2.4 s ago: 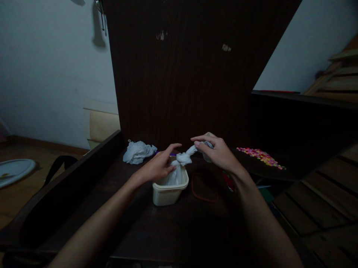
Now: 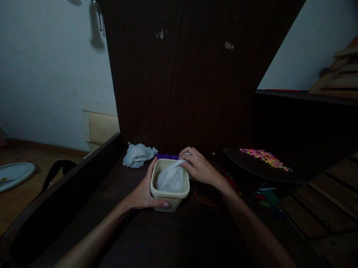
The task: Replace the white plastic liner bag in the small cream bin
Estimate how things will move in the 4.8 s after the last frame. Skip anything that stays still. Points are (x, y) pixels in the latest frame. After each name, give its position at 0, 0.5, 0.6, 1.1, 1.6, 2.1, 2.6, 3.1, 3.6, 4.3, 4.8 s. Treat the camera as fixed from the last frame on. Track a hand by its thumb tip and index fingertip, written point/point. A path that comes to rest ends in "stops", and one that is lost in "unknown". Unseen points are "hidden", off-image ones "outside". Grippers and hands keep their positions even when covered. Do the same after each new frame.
knotted white plastic bag: (171, 177) (206, 138) (210, 135) (210, 148) (197, 158) (198, 158) (196, 158) (198, 159) (201, 157) stops
left hand: (168, 206)/(156, 157) (167, 204)/(153, 160) (167, 204)/(153, 160) (167, 204)/(155, 160) (168, 205)/(153, 160) (168, 203)/(155, 160) (168, 204)/(154, 160) (168, 208)/(159, 166) (166, 211)/(167, 177) (166, 212)/(164, 175) (166, 212)/(163, 175)
right hand: (181, 162)/(179, 166) (220, 111)/(220, 120) (226, 109)/(225, 119) (213, 135)/(217, 139) (200, 150)/(198, 146) (192, 162)/(202, 152) (193, 158)/(200, 153) (204, 163)/(207, 159) (211, 175)/(209, 175) (210, 179)/(208, 179) (208, 181)/(207, 180)

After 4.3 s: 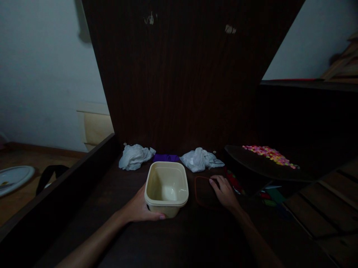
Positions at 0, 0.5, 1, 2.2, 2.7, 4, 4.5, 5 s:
small cream bin: (167, 188) (166, 189) (166, 189) (168, 190) (170, 190) (166, 186) (165, 181) (162, 180)
folded purple cloth: (167, 158) (167, 158) (167, 158) (167, 158) (161, 159) (176, 150) (191, 159) (175, 183)
left hand: (163, 219)/(161, 178) (163, 220)/(161, 178) (162, 220)/(161, 179) (162, 223)/(159, 174) (162, 224)/(159, 174) (162, 217)/(157, 172) (161, 202)/(154, 164) (164, 199)/(159, 163)
right hand: (211, 180)/(209, 180) (209, 181)/(208, 181) (209, 184)/(207, 180) (169, 165)/(166, 162) (162, 158)/(164, 155) (178, 152)/(179, 147) (194, 155)/(194, 151) (182, 170)/(179, 168)

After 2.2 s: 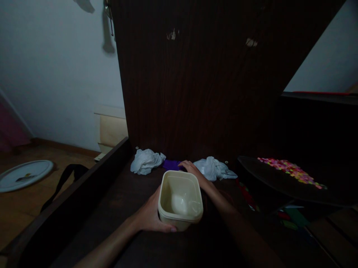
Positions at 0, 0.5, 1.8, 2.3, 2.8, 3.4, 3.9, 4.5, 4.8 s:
small cream bin: (180, 199) (181, 200) (178, 196) (177, 189) (174, 188) (178, 197) (182, 203) stops
folded purple cloth: (173, 165) (171, 165) (189, 159) (206, 171) (193, 196) (182, 228) (180, 220) (176, 219) (173, 218)
left hand: (174, 235)/(171, 182) (174, 235)/(171, 182) (174, 228)/(169, 179) (172, 212)/(166, 172) (175, 209)/(171, 171) (171, 209)/(169, 177) (172, 209)/(173, 183) (172, 213)/(169, 183) (172, 211)/(169, 184)
right hand: (180, 172)/(176, 169) (172, 164)/(173, 161) (189, 160)/(190, 155) (209, 166)/(208, 162) (198, 183)/(194, 180) (176, 250)/(179, 219) (165, 265)/(174, 212) (161, 246)/(165, 216) (157, 251)/(161, 215)

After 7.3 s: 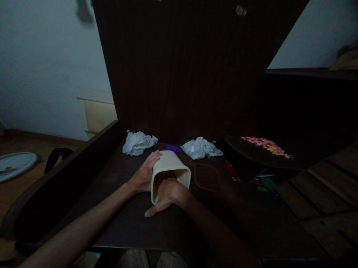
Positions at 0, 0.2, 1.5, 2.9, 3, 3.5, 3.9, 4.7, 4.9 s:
folded purple cloth: hidden hidden (164, 175) (159, 176) (162, 180) (171, 184) (166, 173) (159, 191) (171, 186)
right hand: (147, 219)/(157, 188) (149, 210)/(152, 190) (150, 204)/(149, 184) (146, 209)/(147, 185) (146, 217)/(148, 182) (159, 227)/(164, 187) (154, 212)/(159, 187) (149, 242)/(150, 191) (160, 231)/(165, 187)

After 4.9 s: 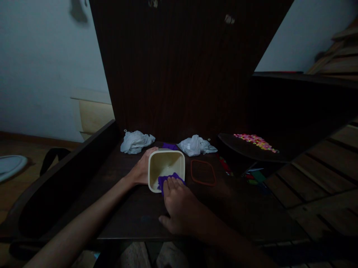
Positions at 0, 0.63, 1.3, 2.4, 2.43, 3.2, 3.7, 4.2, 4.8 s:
folded purple cloth: (169, 181) (164, 172) (164, 183) (174, 184) (174, 183) (164, 184) (156, 186) (168, 177) (149, 175)
left hand: (160, 180)/(159, 151) (160, 178)/(159, 153) (160, 182)/(160, 153) (162, 182)/(162, 153) (162, 182)/(162, 153) (162, 178)/(160, 155) (160, 180)/(158, 153) (161, 181)/(157, 148) (157, 169)/(156, 152)
right hand: (160, 222)/(163, 182) (148, 205)/(152, 183) (154, 222)/(159, 184) (164, 211)/(169, 185) (163, 210)/(169, 185) unknown

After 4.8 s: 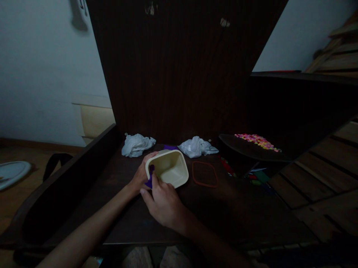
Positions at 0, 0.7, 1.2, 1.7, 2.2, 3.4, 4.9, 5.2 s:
small cream bin: (167, 169) (173, 176) (170, 174) (170, 174) (170, 172) (168, 173) stops
folded purple cloth: (150, 178) (169, 178) (168, 183) (167, 188) (167, 172) (168, 176) hidden (156, 188)
left hand: (158, 171)/(157, 154) (167, 190)/(166, 161) (165, 184)/(163, 160) (164, 190)/(164, 157) (164, 188)/(164, 160) (162, 189)/(162, 157) (161, 193)/(161, 161) (161, 190)/(159, 159)
right hand: (142, 190)/(149, 174) (159, 218)/(165, 178) (146, 217)/(144, 184) (163, 238)/(164, 187) (164, 209)/(163, 181) (160, 219)/(164, 181) (153, 218)/(154, 180) (146, 236)/(148, 185)

